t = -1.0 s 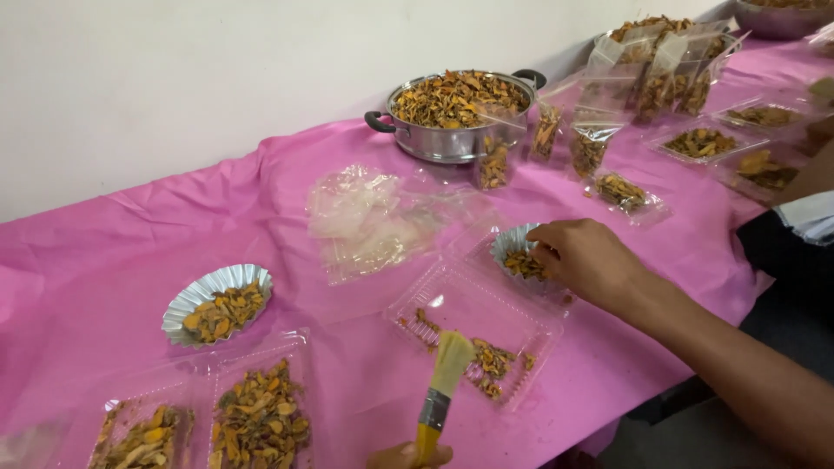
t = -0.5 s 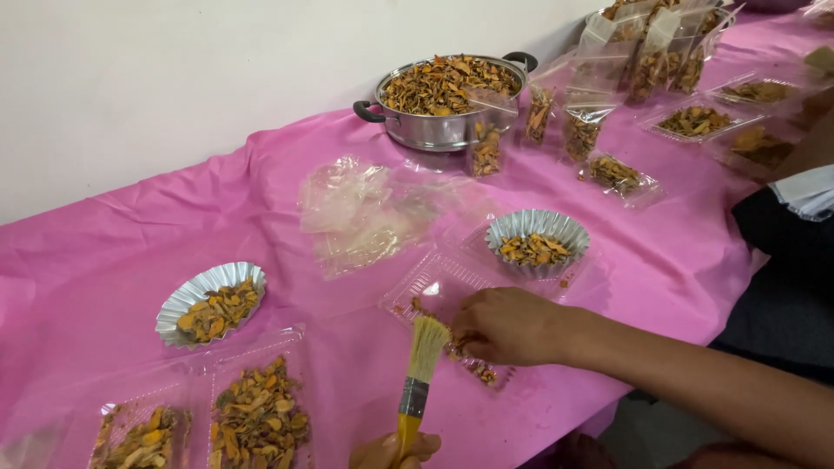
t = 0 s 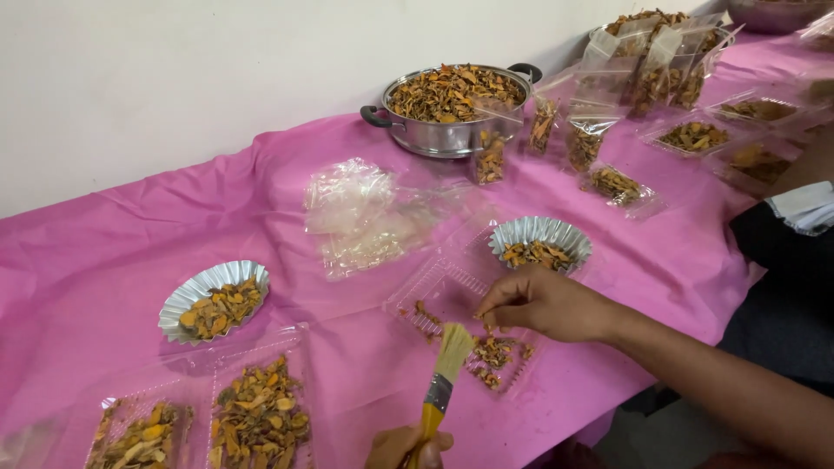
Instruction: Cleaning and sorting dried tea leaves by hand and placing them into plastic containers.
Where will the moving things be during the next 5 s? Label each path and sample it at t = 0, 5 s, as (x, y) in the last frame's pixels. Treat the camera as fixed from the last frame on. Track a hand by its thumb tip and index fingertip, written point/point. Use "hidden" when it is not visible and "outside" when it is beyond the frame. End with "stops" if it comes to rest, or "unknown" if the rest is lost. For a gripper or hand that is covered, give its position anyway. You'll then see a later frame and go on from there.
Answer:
right hand: (485, 320)/(479, 332) (482, 347)/(486, 349)

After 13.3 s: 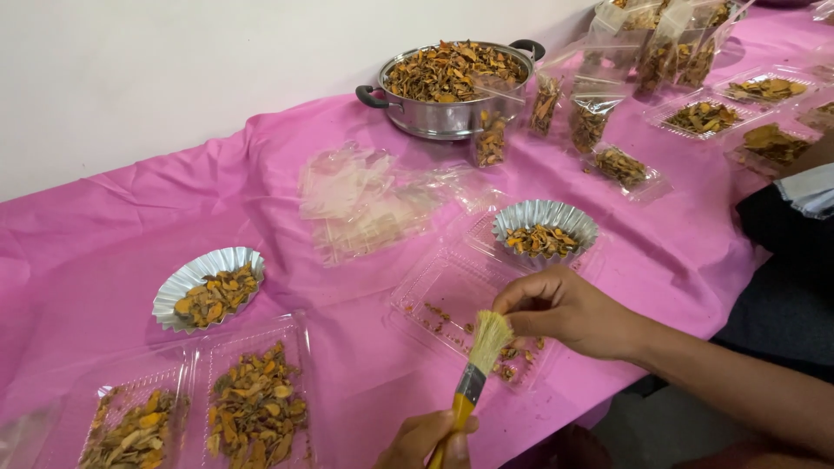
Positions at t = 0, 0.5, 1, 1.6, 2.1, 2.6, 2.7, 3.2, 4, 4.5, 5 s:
yellow-handled paintbrush: (470, 384) (456, 388) (440, 392) (445, 398) (461, 387) (438, 385) (456, 392) (453, 386) (449, 396) stops
right hand: (500, 322)/(488, 330) (555, 217)/(541, 215) (539, 318)/(529, 312) (516, 344)/(523, 342) (520, 346)/(512, 343) (521, 350)/(509, 352) (521, 350)/(500, 351) (515, 365)/(485, 354) (511, 361)/(507, 357) (510, 345)/(505, 347) (500, 337)/(506, 344)

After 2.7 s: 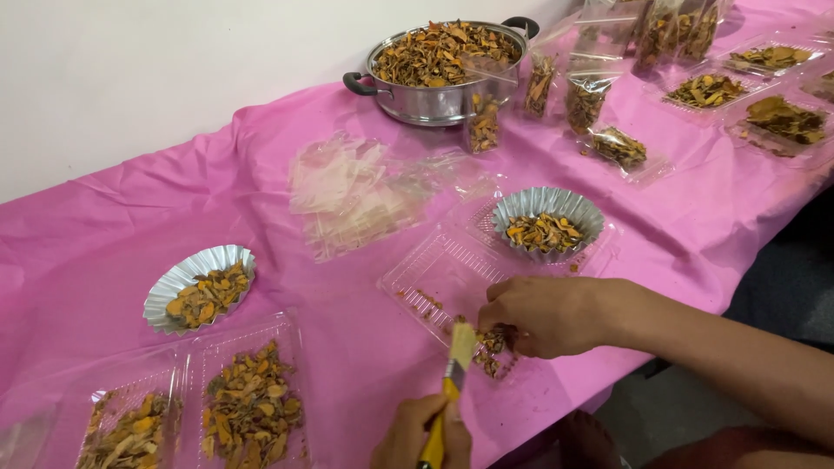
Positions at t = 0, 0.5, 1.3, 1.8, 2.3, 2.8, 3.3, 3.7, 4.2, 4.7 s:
yellow-handled paintbrush: (451, 386) (448, 380) (444, 389) (440, 389) (437, 390) (443, 388) (458, 393) (451, 390) (426, 389) (412, 397)
left hand: (454, 406)/(447, 403) (448, 401)/(444, 399) (440, 419)/(438, 430) (430, 424)/(424, 418) (429, 426)/(424, 424) (432, 442)/(430, 419) (444, 425)/(456, 412) (441, 426)/(446, 415) (415, 434)/(415, 433) (403, 432)/(407, 437)
right hand: (517, 341)/(496, 342) (511, 356)/(481, 346) (508, 352)/(503, 348) (506, 335)/(501, 338) (496, 328)/(502, 335) (482, 318)/(470, 320) (485, 314)/(471, 315) (532, 230)/(524, 235) (516, 230)/(550, 251) (514, 371)/(477, 344)

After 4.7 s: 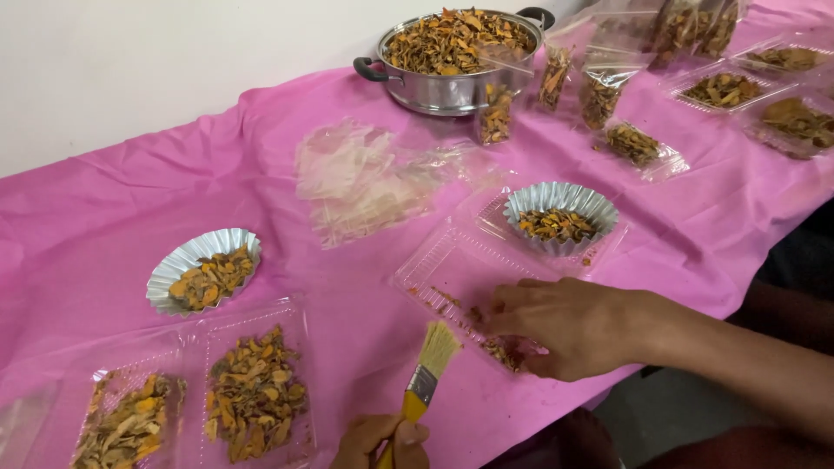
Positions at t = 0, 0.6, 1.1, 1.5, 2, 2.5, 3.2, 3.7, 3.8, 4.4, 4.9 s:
yellow-handled paintbrush: (420, 388) (474, 377) (451, 352) (458, 372) (491, 392) (451, 397) (440, 389) (483, 376) (476, 380) (465, 389) (462, 390)
small dried leaf piece: hidden hidden hidden hidden hidden hidden (520, 317) (513, 292) (522, 280) hidden hidden
left hand: (411, 423)/(413, 428) (472, 388)/(473, 390) (466, 356)/(458, 339) (470, 375)/(469, 363) (493, 390)/(491, 392) (452, 393)/(451, 393) (425, 418)/(426, 408) (470, 396)/(466, 386) (467, 394)/(462, 386) (453, 413)/(448, 406) (452, 409)/(456, 415)
right hand: (525, 365)/(487, 338) (538, 353)/(539, 351) (547, 341)/(571, 349) (549, 368)/(544, 352) (540, 364)/(533, 358) (532, 367)/(536, 358) (520, 325)/(514, 330) (518, 297)/(509, 300) (528, 283)/(522, 295) (573, 196)/(575, 201) (552, 339)/(539, 348)

